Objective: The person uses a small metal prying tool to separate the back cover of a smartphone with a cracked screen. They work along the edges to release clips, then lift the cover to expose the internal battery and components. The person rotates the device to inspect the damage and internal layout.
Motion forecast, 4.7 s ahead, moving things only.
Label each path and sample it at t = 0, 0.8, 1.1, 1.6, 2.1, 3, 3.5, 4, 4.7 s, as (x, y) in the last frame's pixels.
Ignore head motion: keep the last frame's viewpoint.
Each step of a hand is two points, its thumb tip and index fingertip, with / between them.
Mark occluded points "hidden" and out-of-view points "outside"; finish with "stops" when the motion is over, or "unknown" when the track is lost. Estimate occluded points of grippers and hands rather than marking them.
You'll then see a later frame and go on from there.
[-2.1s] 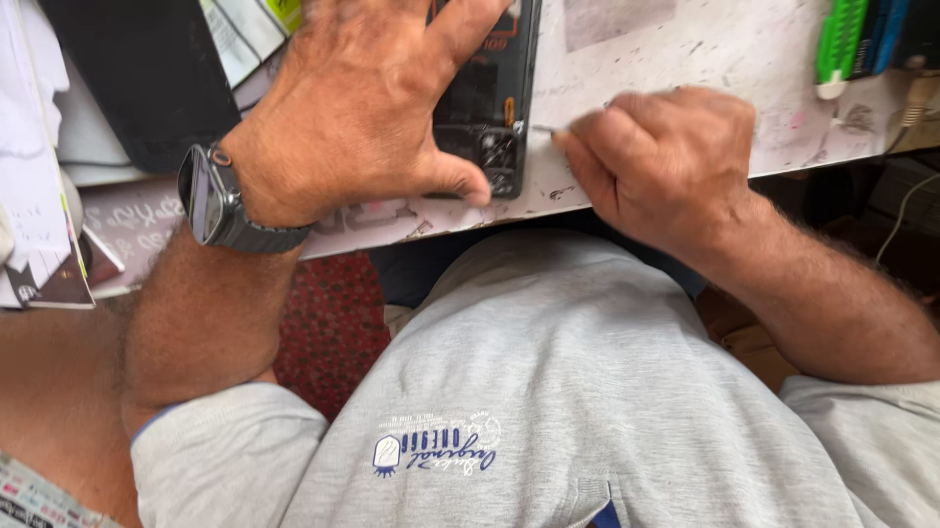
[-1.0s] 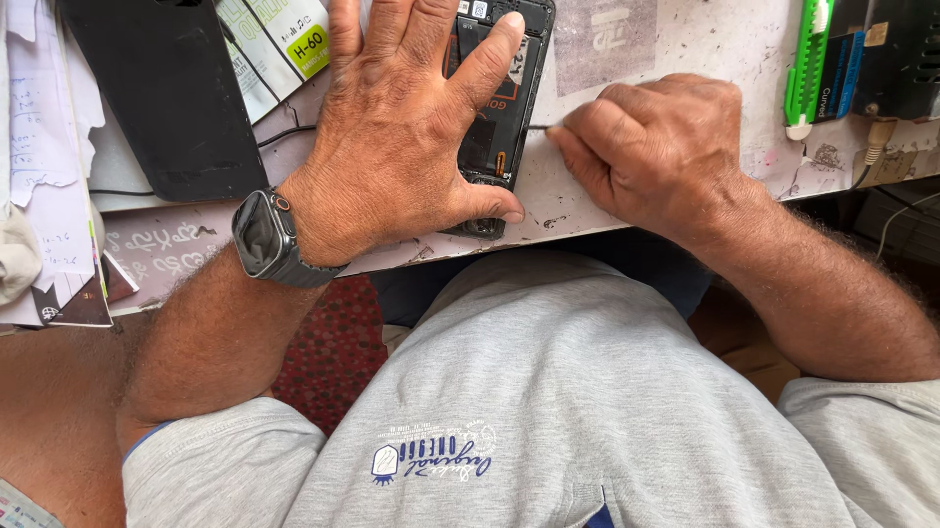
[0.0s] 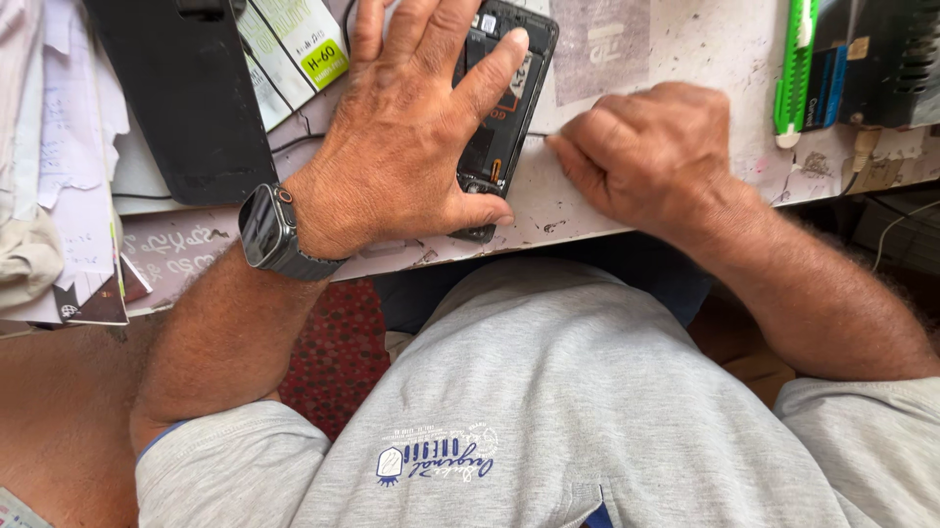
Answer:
small metal prying tool: (549, 136) (560, 99) (560, 103) (549, 142) (549, 138) (548, 146) (545, 136) (545, 133) (562, 94)
right hand: (553, 121)/(595, 142) (557, 106)/(602, 126) (566, 106)/(605, 121) (551, 133)/(594, 140) (550, 140)/(589, 145) (552, 127)/(595, 143) (547, 127)/(591, 139) (546, 130)/(592, 141) (558, 95)/(603, 119)

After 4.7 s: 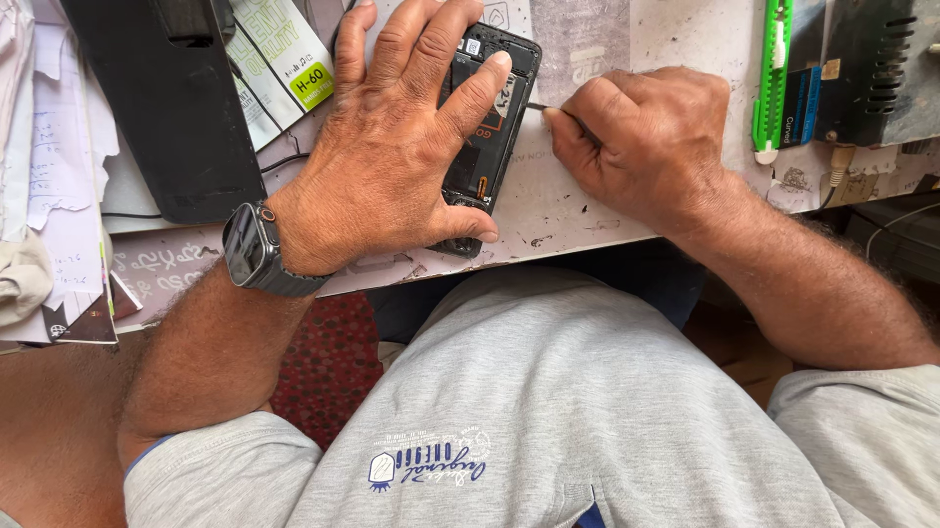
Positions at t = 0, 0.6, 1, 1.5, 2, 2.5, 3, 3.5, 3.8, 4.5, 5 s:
small metal prying tool: (549, 109) (538, 114) (523, 128) (596, 253) (543, 143) (538, 187) (576, 184) (572, 164) (543, 142) stops
left hand: (494, 239)/(500, 66) (499, 237)/(483, 49) (496, 235)/(481, 45) (497, 233)/(486, 43) (496, 228)/(479, 40) (497, 228)/(486, 40) (493, 228)/(483, 37) (493, 228)/(482, 38) (495, 233)/(484, 42) (498, 241)/(488, 49) (496, 245)/(485, 52)
right hand: (545, 110)/(589, 133) (540, 115)/(545, 101) (527, 123)/(545, 79) (577, 280)/(596, 218) (554, 144)/(568, 136) (539, 161)/(527, 141) (563, 182)/(579, 154) (579, 170)/(594, 158) (550, 143)/(557, 130) (543, 140)/(561, 131) (555, 122)/(578, 131)

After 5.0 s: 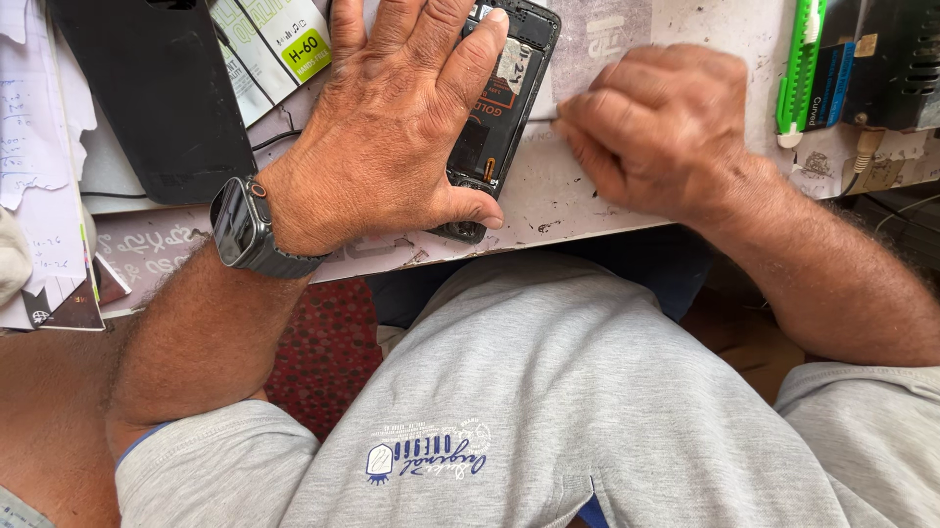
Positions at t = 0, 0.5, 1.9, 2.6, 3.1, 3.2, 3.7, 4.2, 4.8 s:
small metal prying tool: (554, 120) (553, 125) (563, 121) (560, 101) (563, 99) (560, 103) (563, 95) (553, 135) (544, 141)
right hand: (564, 101)/(588, 111) (563, 99)/(593, 118) (562, 100)/(587, 114) (568, 80)/(599, 108) (568, 92)/(597, 108) (573, 95)/(599, 113) (564, 104)/(596, 124) (557, 116)/(586, 127) (554, 108)/(579, 124)

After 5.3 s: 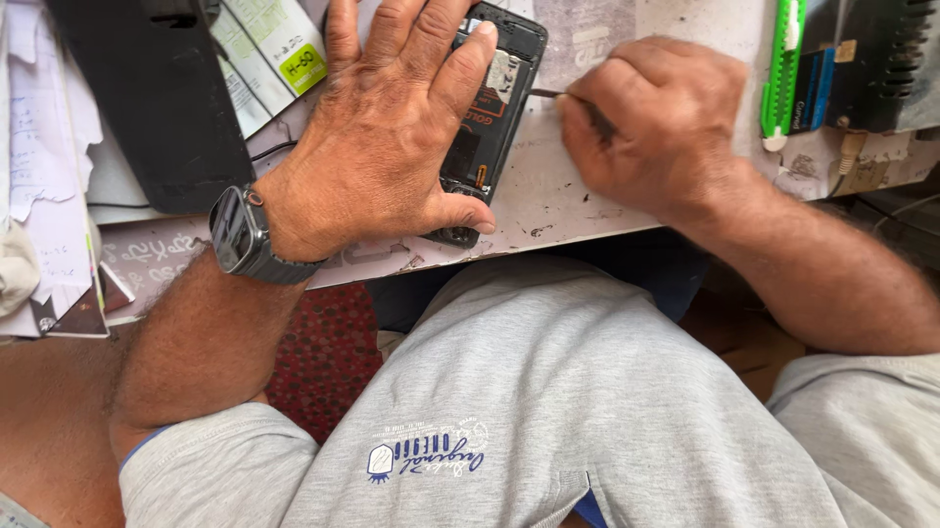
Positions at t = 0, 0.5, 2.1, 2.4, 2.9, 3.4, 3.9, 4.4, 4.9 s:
black smartphone with exposed battery: (468, 123) (468, 124) (438, 103) (437, 98) (438, 95) (487, 111) stops
small metal prying tool: (557, 95) hidden hidden hidden (554, 130) (573, 123) (549, 146) stops
left hand: (494, 232)/(481, 37) (491, 232)/(479, 35) (432, 46)/(411, 14) (468, 101)/(380, 37) (489, 149)/(404, 15) (502, 167)/(477, 45) (510, 164)/(499, 28) stops
right hand: (557, 104)/(583, 119) (557, 104)/(584, 128) (551, 272)/(500, 260) (531, 282)/(492, 259) (545, 139)/(575, 142) (572, 128)/(595, 127) (554, 145)/(577, 150) (556, 141)/(581, 152) (551, 143)/(584, 159)

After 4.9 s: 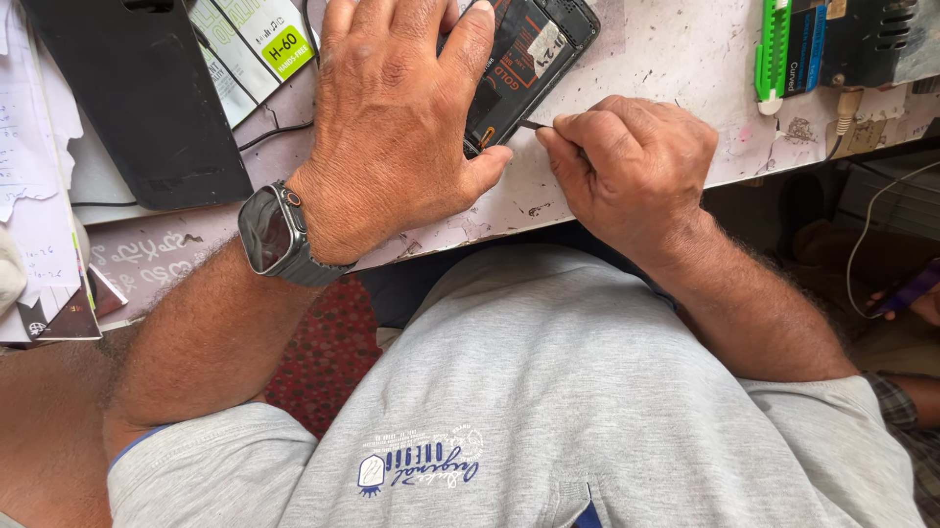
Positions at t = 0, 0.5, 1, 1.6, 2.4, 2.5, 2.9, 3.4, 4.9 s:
black smartphone with exposed battery: (482, 88) (478, 88) (465, 92) (453, 97) (446, 101) (448, 103) (445, 109) (435, 122) (433, 124)
small metal prying tool: (543, 128) (544, 127) (593, 67) (603, 69) (600, 89) (569, 129) (598, 112) (580, 119) (576, 123)
left hand: (502, 146)/(483, 7) (499, 152)/(478, 18) (487, 160)/(475, 30) (512, 151)/(491, 25) (477, 150)/(492, 55) (477, 153)/(489, 56) (485, 156)/(496, 61) (473, 174)/(514, 89) (470, 173)/(516, 97)
right hand: (544, 124)/(578, 139) (554, 114)/(589, 131) (599, 63)/(629, 85) (599, 81)/(627, 89) (585, 100)/(625, 120) (572, 122)/(608, 135) (586, 100)/(618, 110) (579, 121)/(616, 123) (583, 107)/(617, 113)

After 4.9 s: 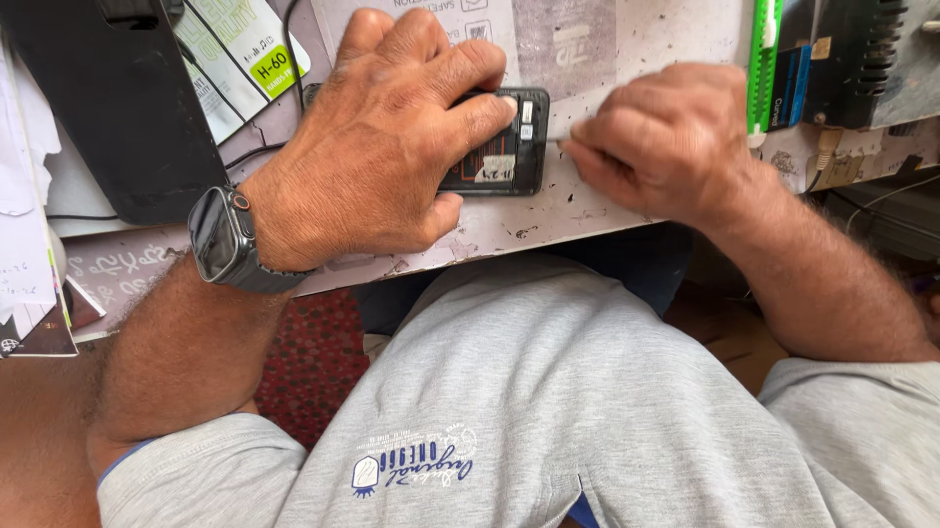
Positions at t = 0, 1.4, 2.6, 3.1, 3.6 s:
small metal prying tool: (566, 141) (570, 146) (573, 117) (562, 146) (579, 131)
right hand: (573, 126)/(606, 133) (560, 134)/(598, 140) (570, 134)/(584, 116) (570, 147)/(593, 149) (569, 139)/(595, 145)

